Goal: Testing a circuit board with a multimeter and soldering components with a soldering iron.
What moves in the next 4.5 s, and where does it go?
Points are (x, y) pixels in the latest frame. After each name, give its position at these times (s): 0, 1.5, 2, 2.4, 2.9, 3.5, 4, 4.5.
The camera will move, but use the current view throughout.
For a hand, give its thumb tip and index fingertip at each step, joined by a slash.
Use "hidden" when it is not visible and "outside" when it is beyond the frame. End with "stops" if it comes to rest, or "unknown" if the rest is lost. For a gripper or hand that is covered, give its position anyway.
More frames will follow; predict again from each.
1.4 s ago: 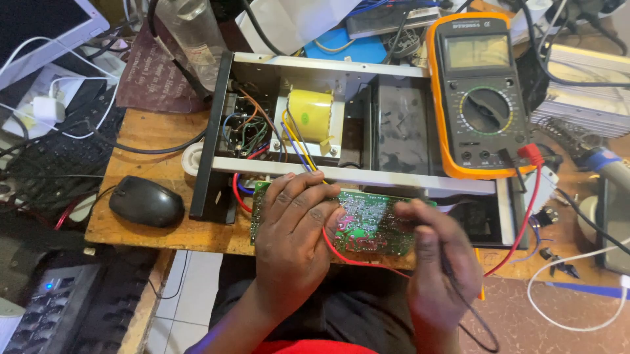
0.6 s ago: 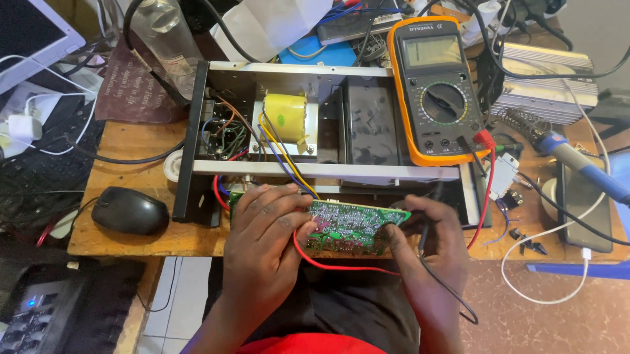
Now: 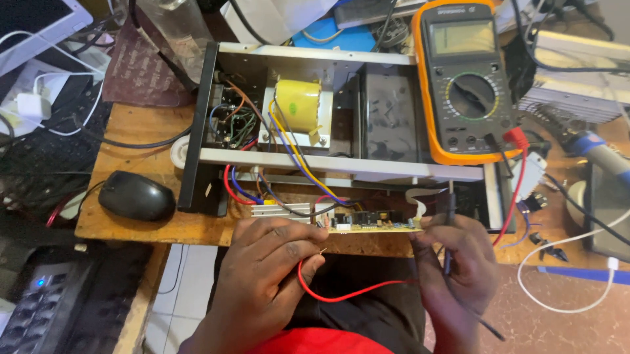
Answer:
green circuit board: (337, 224) (333, 219) (335, 219) (350, 226) (335, 220) (329, 213) stops
black multimeter probe: (450, 226) (348, 248) (455, 206) (506, 199) (461, 224) (462, 210) (455, 225) (333, 280)
red multimeter lead: (325, 299) (326, 288) (402, 267) (412, 276) (417, 286) (497, 257) (421, 288) (365, 295)
left hand: (322, 256)/(321, 254) (302, 292)/(315, 277) (234, 231)/(251, 220) (226, 227)/(259, 211) (227, 234)/(241, 199) (256, 245)/(244, 202) (236, 242)/(238, 204) (244, 251)/(239, 240)
right hand: (417, 235)/(420, 239) (357, 320)/(328, 276) (420, 228)/(419, 195) (469, 232)/(460, 199) (440, 227)/(437, 189) (426, 227)/(430, 187) (394, 283)/(387, 266) (315, 340)/(295, 343)

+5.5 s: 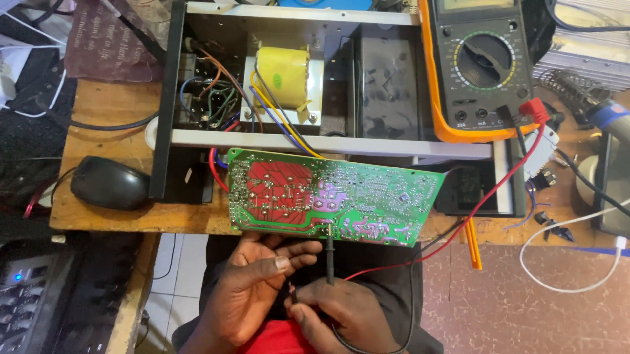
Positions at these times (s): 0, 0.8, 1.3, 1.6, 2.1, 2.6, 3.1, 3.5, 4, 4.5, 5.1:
black multimeter probe: (330, 261) (365, 248) (392, 240) (377, 248) (355, 252) (356, 250) (357, 251) (354, 251) (349, 248) (335, 247) (324, 247)
red multimeter lead: (359, 273) (309, 286) (321, 281) (319, 279) (316, 281) (316, 283) (317, 280) (316, 280) (315, 280) (309, 278) (302, 279)
left hand: (288, 261)/(287, 221) (305, 260)/(293, 234) (318, 249)/(311, 245) (314, 246)/(310, 241) (311, 245)/(316, 238) (310, 245)/(316, 240) (313, 241)/(315, 238) (313, 242)/(315, 239) (314, 241)/(316, 241) (311, 240)/(318, 242) (311, 250)/(316, 243)
right hand: (296, 309)/(291, 305) (339, 292)/(324, 259) (423, 245)/(399, 211) (364, 247)/(366, 221) (345, 249)/(350, 242) (346, 245)/(351, 239) (345, 245)/(347, 242) (344, 246)/(345, 247) (343, 247)/(344, 247) (328, 258)/(321, 234) (318, 252)/(318, 236)

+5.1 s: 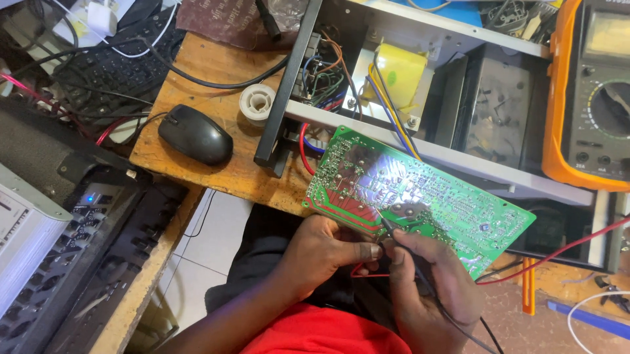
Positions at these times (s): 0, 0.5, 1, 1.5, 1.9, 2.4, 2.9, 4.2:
black multimeter probe: (406, 250) (396, 249) (400, 246) (402, 244) (405, 242) (403, 243) (405, 242) (432, 285)
right hand: (399, 253)/(401, 238) (390, 254)/(395, 234) (398, 251)/(396, 234) (403, 246)/(399, 233) (407, 245)/(404, 232) (406, 244)/(400, 233) (407, 244)/(401, 233) (406, 262)/(386, 256)

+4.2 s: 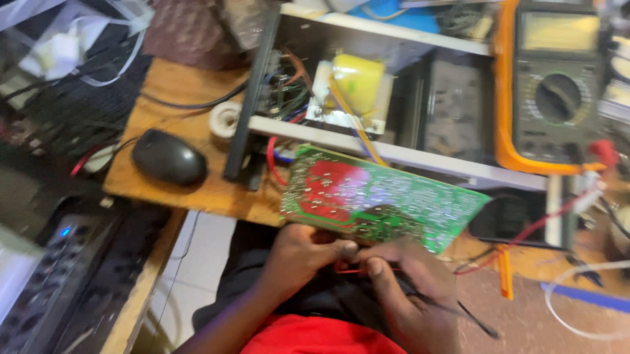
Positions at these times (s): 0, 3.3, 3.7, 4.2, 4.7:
green circuit board: (379, 200) (392, 216) (392, 216) (386, 209) (392, 227)
red multimeter lead: (348, 270) (535, 246) stops
white solder wire spool: (226, 119) (368, 329) outside (280, 263) (298, 304)
blue and grey soldering iron: hidden hidden (393, 321) (506, 262) (543, 239)
left hand: (356, 245)/(358, 238) (355, 322)/(352, 300) (364, 344)/(380, 337) (314, 261)/(318, 261) (314, 266)/(313, 263)

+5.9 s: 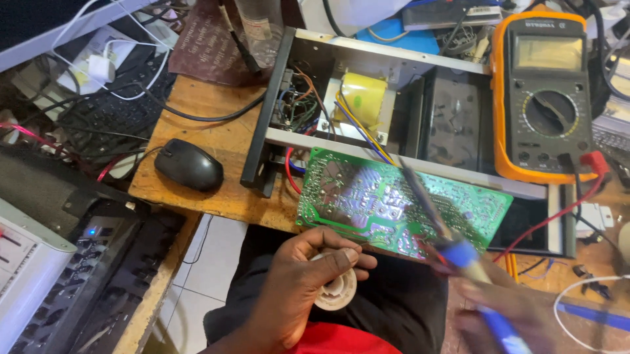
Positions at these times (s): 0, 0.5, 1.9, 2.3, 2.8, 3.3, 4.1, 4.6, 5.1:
white solder wire spool: (333, 285) (335, 286) (332, 273) stops
blue and grey soldering iron: (463, 258) (435, 226) (452, 271) (455, 271) stops
left hand: (357, 252)/(355, 252) (357, 255)/(338, 261) (344, 226)/(335, 241) (345, 224)/(338, 236) (344, 225)/(333, 237) (347, 225)/(338, 239) (346, 224)/(341, 238) (346, 225)/(338, 238) (346, 227)/(335, 238)
right hand: (461, 301)/(442, 261) (431, 257)/(419, 247) (487, 302)/(468, 278) (490, 296)/(473, 274) (495, 298)/(478, 271) (499, 298)/(479, 273) (498, 298)/(481, 271) stops

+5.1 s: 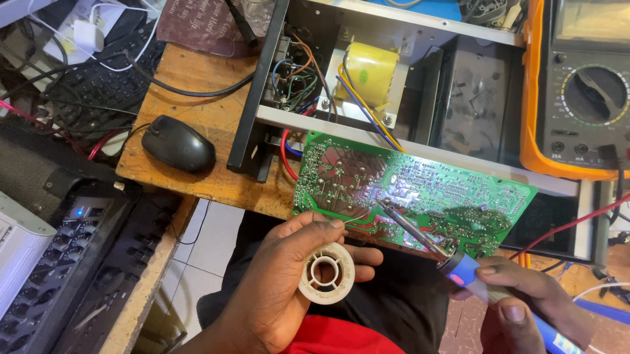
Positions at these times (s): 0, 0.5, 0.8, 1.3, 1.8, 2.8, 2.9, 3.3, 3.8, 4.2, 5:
blue and grey soldering iron: (465, 272) (463, 276) (462, 277) (496, 296) (499, 283) (507, 291) (506, 292) (486, 283) (491, 282) (496, 284) (487, 277)
left hand: (342, 223)/(330, 235) (342, 224)/(331, 234) (342, 224)/(331, 235) (340, 228)/(328, 239) (342, 232)/(331, 250) (351, 242)/(338, 256) (350, 241)/(336, 255) (349, 238)/(337, 255) (351, 239)/(339, 255) (349, 238)/(336, 253) (345, 242)/(335, 256)
right hand: (511, 306)/(491, 273) (511, 312)/(484, 278) (505, 318)/(482, 282) (543, 332)/(516, 295) (559, 299)/(530, 282) (571, 309)/(538, 295) (568, 309)/(536, 298) (541, 301)/(513, 285) (552, 301)/(522, 286) (567, 306)/(524, 289) (547, 297)/(517, 283)

